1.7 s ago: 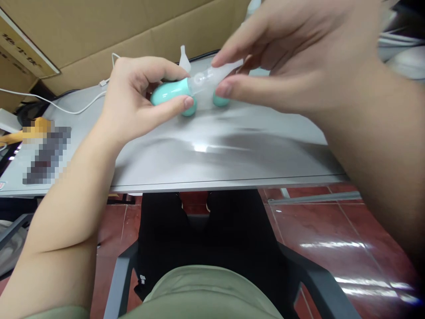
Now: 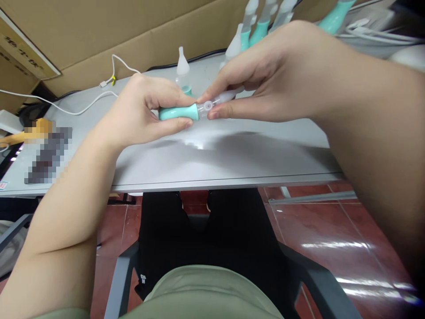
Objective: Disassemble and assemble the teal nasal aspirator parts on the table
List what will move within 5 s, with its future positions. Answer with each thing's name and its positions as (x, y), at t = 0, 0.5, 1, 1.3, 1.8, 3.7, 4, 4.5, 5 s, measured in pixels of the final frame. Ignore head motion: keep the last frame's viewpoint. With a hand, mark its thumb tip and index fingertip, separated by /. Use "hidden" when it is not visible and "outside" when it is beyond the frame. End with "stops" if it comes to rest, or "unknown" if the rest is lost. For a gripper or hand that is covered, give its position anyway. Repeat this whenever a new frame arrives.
teal aspirator bulb: (178, 113) (167, 112) (173, 98) (175, 112) (171, 123) stops
clear plastic connector: (207, 107) (216, 108) (213, 96) (213, 98) (210, 99) (182, 80) (176, 70) (181, 81) (183, 94)
white silicone nozzle: (227, 96) (240, 91) (243, 79) (242, 78) (237, 74) (216, 57) (201, 111) (180, 158) (180, 160)
small round clear valve: (209, 105) (221, 101) (218, 90) (218, 92) (214, 92) hidden hidden (187, 83) (192, 91)
left hand: (192, 138)/(195, 115) (181, 135)/(184, 112) (182, 97)/(175, 79) (179, 121)/(173, 100) (190, 111)/(182, 80) (191, 94)/(182, 82) (174, 101)/(175, 69) (193, 103)/(179, 71) (199, 120)/(178, 94)
right hand: (210, 111)/(201, 110) (217, 111)/(207, 104) (212, 102)/(222, 90) (212, 103)/(219, 92) (205, 111)/(216, 86) (203, 70)/(207, 58) (197, 112)/(195, 109) (186, 158)/(181, 159) (184, 106)/(193, 94)

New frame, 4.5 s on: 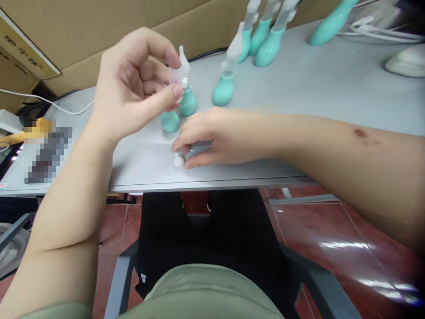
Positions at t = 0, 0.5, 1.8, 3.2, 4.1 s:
clear plastic connector: (179, 82) (181, 94) (185, 89) (184, 97) (178, 102)
small round clear valve: (185, 83) (189, 92) (192, 87) (192, 95) (206, 83)
left hand: (191, 104)/(177, 72) (196, 122)/(176, 94) (199, 113)/(191, 83) (203, 114)/(190, 90) (190, 118)/(184, 98)
right hand: (184, 159)/(180, 159) (182, 107)/(191, 95) (193, 91)/(200, 96) (179, 103)/(198, 100) (187, 93)/(209, 91)

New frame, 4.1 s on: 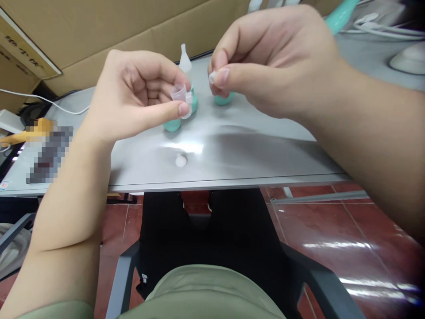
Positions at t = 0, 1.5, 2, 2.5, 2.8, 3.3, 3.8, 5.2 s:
clear plastic connector: (182, 98) (169, 138) stops
white silicone nozzle: (181, 160) (181, 160) (184, 157) (195, 90) (195, 87) (194, 86) (192, 81) (193, 72)
small round clear valve: (212, 78) (191, 139) stops
left hand: (194, 115)/(188, 95) (174, 160)/(184, 155) (180, 156)/(184, 162) (209, 88)/(188, 83) (207, 101)/(189, 94) (202, 119)/(194, 82) (204, 91)/(186, 95) (207, 85)/(190, 89)
right hand: (192, 88)/(214, 87) (204, 119)/(201, 127) (205, 119)/(203, 128) (204, 99)/(194, 90) (195, 99)/(192, 79) (194, 96)/(188, 78) (192, 82)/(194, 78) (198, 74)/(197, 75)

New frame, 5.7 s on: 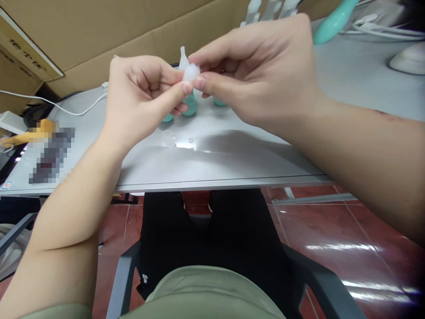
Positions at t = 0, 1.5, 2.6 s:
white silicone nozzle: (191, 74) (170, 134) (171, 156)
small translucent nozzle insert: (197, 71) (196, 139) (190, 157)
left hand: (204, 88)/(188, 91) (174, 139)/(173, 135) (179, 62)/(160, 80)
right hand: (197, 83)/(189, 74) (201, 138)/(197, 142) (199, 84)/(226, 100)

